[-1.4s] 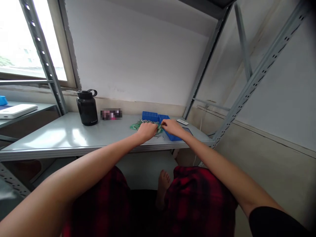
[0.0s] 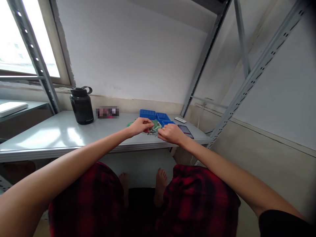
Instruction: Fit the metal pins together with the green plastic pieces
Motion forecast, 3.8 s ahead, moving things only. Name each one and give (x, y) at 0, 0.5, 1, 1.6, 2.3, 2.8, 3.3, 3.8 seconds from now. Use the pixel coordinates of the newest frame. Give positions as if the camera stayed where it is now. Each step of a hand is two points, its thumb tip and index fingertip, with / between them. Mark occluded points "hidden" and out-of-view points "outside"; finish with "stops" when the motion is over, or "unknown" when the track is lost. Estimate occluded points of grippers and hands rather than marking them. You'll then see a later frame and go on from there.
small clear plastic bag of green pieces: (156, 126) (155, 120) (172, 116) hidden hidden hidden hidden hidden
left hand: (157, 124)/(153, 127) (153, 121)/(150, 121) (143, 132)/(144, 131) (139, 134)/(138, 137) stops
right hand: (158, 133)/(162, 136) (159, 123)/(158, 122) (172, 118)/(173, 122) (160, 120)/(159, 121) unknown

